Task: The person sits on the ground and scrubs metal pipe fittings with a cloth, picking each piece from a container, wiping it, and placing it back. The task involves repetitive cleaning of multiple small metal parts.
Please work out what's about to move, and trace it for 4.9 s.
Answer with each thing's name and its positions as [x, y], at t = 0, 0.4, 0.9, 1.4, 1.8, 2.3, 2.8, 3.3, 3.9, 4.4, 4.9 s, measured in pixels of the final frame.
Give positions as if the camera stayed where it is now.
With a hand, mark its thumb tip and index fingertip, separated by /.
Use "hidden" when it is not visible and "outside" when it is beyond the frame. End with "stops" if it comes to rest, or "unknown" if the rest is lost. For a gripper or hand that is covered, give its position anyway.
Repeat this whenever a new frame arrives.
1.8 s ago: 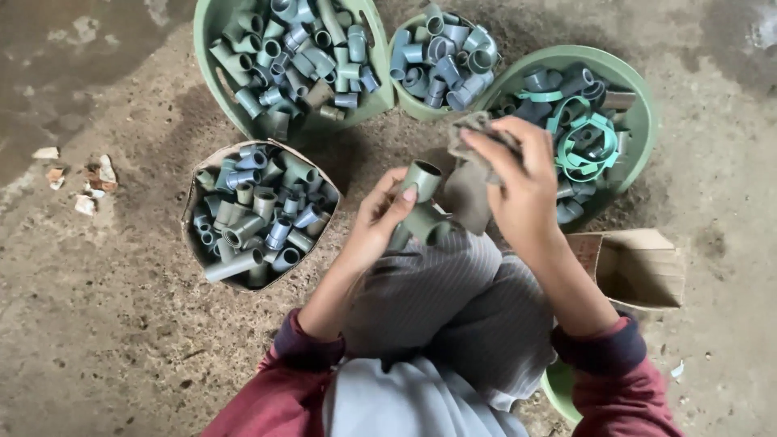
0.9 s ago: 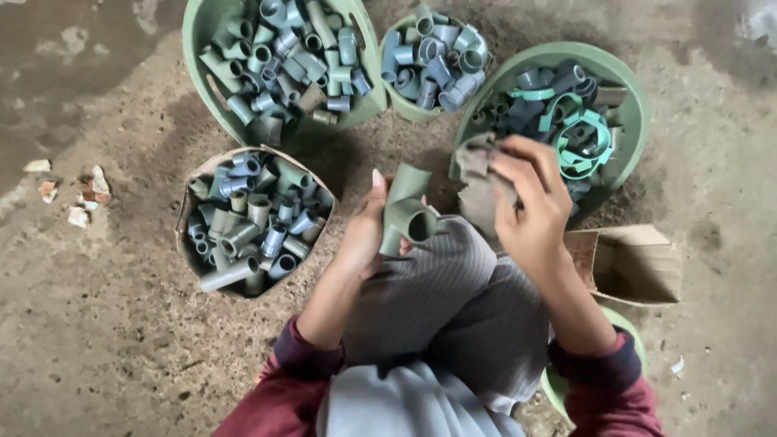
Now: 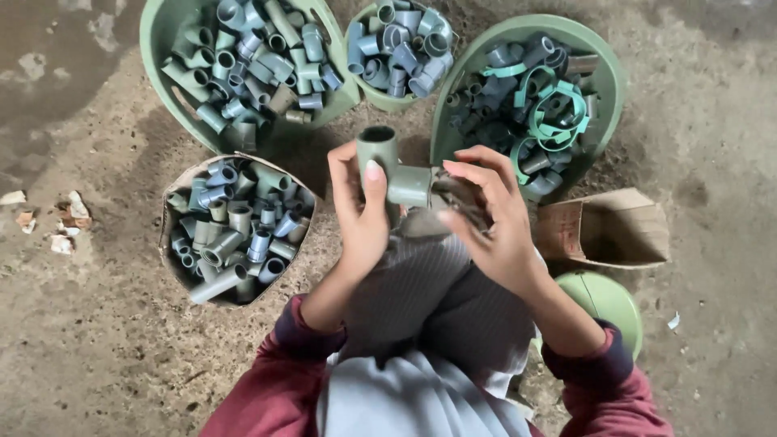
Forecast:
gray-green tee pipe fitting: [387, 177] [396, 179] [424, 177] [458, 214] [441, 201] [430, 188] [423, 181] [440, 174] [449, 160] [449, 146] [461, 165]
gray-brown cloth: [447, 204] [464, 201] [474, 221] [483, 244] [488, 224] [535, 227] [468, 219] [497, 207] [491, 194] [501, 172] [530, 204]
left hand: [361, 170]/[360, 149] [385, 175]/[374, 152] [437, 200]/[414, 148] [471, 236]/[478, 189] [456, 210]/[464, 196] [435, 183]/[439, 173] [431, 202]/[449, 156] [458, 178]/[469, 146] [457, 173]/[477, 132] [471, 183]/[466, 118] [447, 162]/[426, 152]
right hand: [446, 208]/[450, 166] [444, 201]/[466, 184] [471, 200]/[476, 197] [474, 220]/[497, 214] [486, 194]/[506, 184] [565, 227]/[584, 205] [492, 206]/[456, 197] [503, 188]/[522, 160] [495, 196]/[498, 183] [495, 159]/[533, 147] [511, 178]/[526, 180]

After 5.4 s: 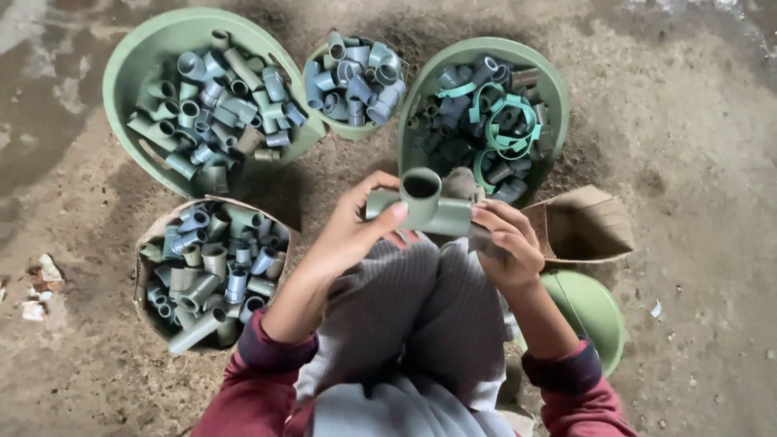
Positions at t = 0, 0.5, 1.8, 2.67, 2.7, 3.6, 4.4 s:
gray-green tee pipe fitting: [419, 206] [450, 245] [425, 217] [418, 196] [419, 195] [416, 196] [419, 218]
gray-brown cloth: [474, 209] [504, 240] [524, 212] [469, 226] [469, 226] [473, 226] [492, 231]
left hand: [406, 206]/[412, 189] [442, 265]/[449, 239] [418, 231]/[444, 189] [422, 209]/[453, 169] [422, 206]/[454, 168] [430, 197]/[463, 176] [415, 190]/[401, 198]
right hand: [465, 249]/[487, 238] [494, 241]/[512, 207] [537, 220]/[540, 190] [455, 226]/[470, 200] [454, 225]/[467, 205] [457, 219]/[475, 212] [468, 225]/[500, 213]

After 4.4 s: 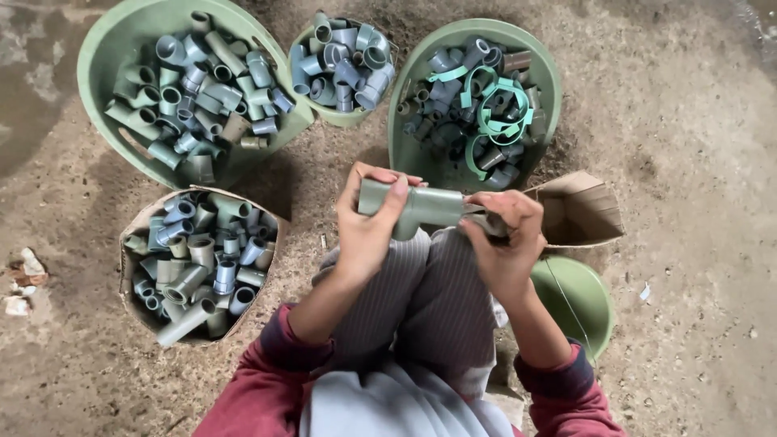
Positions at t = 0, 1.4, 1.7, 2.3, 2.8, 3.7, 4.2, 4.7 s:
gray-green tee pipe fitting: [410, 206] [285, 208] [199, 248] [192, 271] [219, 272] stops
gray-brown cloth: [484, 220] [349, 182] [243, 187] [249, 253] [401, 176] [474, 150] [506, 175] [468, 209]
dark gray elbow pipe fitting: hidden hidden hidden hidden hidden [460, 130] [443, 160] [434, 235]
left hand: [406, 177]/[392, 186] [239, 202]/[250, 199] [162, 259]/[154, 257] [198, 275]/[173, 269] [353, 205]/[350, 200] [448, 140]/[460, 126] [451, 172]/[455, 132] [441, 249]/[440, 207]
right hand: [460, 214]/[493, 201] [321, 192]/[332, 181] [237, 193]/[235, 179] [248, 258]/[246, 250] [384, 186]/[399, 184] [464, 142]/[464, 144] [493, 158]/[490, 160] [456, 196]/[446, 196]

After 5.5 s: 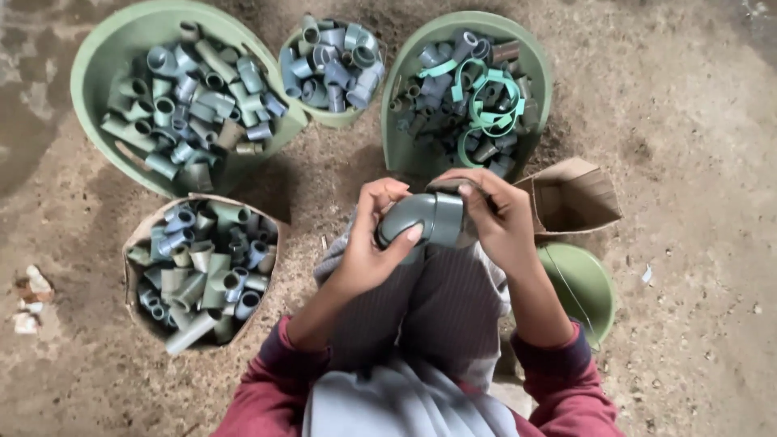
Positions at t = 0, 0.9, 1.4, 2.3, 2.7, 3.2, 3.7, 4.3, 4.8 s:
gray-brown cloth: [466, 200] [419, 185] [413, 191] [412, 181] [430, 176] [424, 189] [448, 176] [456, 169] [426, 206]
dark gray elbow pipe fitting: [419, 220] [405, 164] [408, 172] [400, 169] [398, 188] [402, 176] [406, 201] [415, 203] [408, 185]
left hand: [415, 226]/[399, 185] [351, 188]/[388, 149] [343, 184]/[401, 151] [335, 181]/[390, 151] [335, 175]/[366, 148] [372, 185]/[380, 138] [393, 227]/[394, 168] [410, 231]/[406, 161] [379, 214]/[396, 136]
right hand: [461, 181]/[438, 177] [404, 229]/[385, 220] [409, 225]/[387, 212] [402, 215]/[386, 206] [436, 195]/[430, 179] [430, 213]/[407, 212] [456, 206]/[428, 191] [470, 184]/[436, 172] [434, 226]/[406, 218]

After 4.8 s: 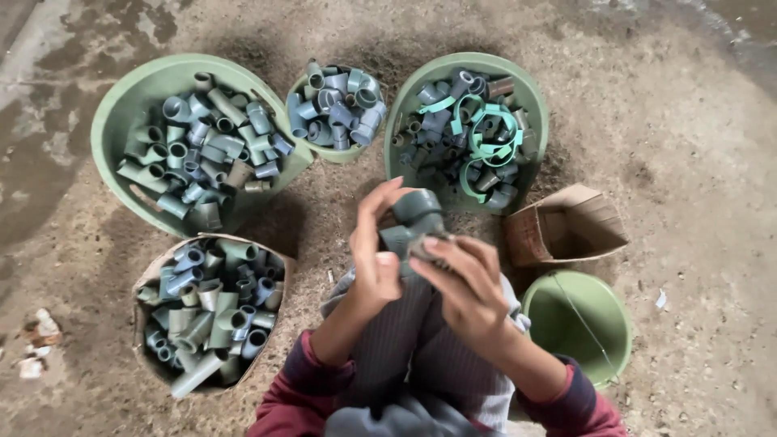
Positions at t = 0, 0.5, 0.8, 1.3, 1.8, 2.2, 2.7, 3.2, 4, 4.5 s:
gray-brown cloth: [431, 251] [426, 256] [441, 242] [440, 246] [456, 222] [468, 236] [438, 237] [454, 228] [450, 216] [462, 227]
dark gray elbow pipe fitting: [413, 231] [407, 232] [417, 240] [412, 230] [428, 241] [433, 227] [409, 232] [418, 220] [420, 224] [425, 245]
left hand: [385, 262]/[399, 184] [382, 280]/[398, 198] [389, 287]/[413, 205] [376, 235]/[401, 196] [420, 238]/[422, 190] [420, 232]/[396, 173] [377, 211]/[396, 193] [403, 227]/[395, 179] [409, 226]/[407, 186] [380, 216]/[424, 198]
right hand: [440, 271]/[412, 263] [439, 281]/[409, 268] [456, 281]/[427, 260] [447, 262]/[427, 258] [467, 237]/[452, 229] [475, 235]/[468, 211] [451, 239]/[439, 232] [469, 241]/[459, 231] [465, 230]/[446, 225] [466, 245]/[457, 242]

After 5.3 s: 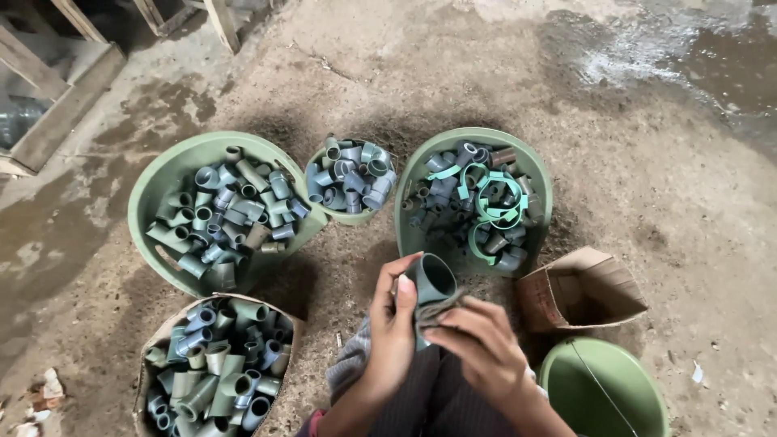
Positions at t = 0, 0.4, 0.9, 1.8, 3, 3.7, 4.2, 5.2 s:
gray-brown cloth: [438, 311] [449, 301] [438, 297] [459, 289] [477, 300] [452, 276] [445, 261] [437, 289]
dark gray elbow pipe fitting: [427, 295] [430, 289] [430, 289] [424, 285] [441, 280] [429, 288] [430, 288] [405, 260]
left hand: [405, 283]/[421, 263] [394, 282]/[412, 248] [408, 274]/[433, 250] [390, 260]/[419, 241] [413, 280]/[415, 234] [414, 282]/[418, 240] [407, 280]/[420, 246] [404, 261]/[393, 237]
right hand: [457, 343]/[430, 330] [468, 309]/[448, 304] [444, 324]/[427, 311] [467, 283]/[464, 264] [466, 281]/[457, 266] [451, 305]/[442, 302] [452, 287]/[442, 277] [448, 323]/[431, 307]

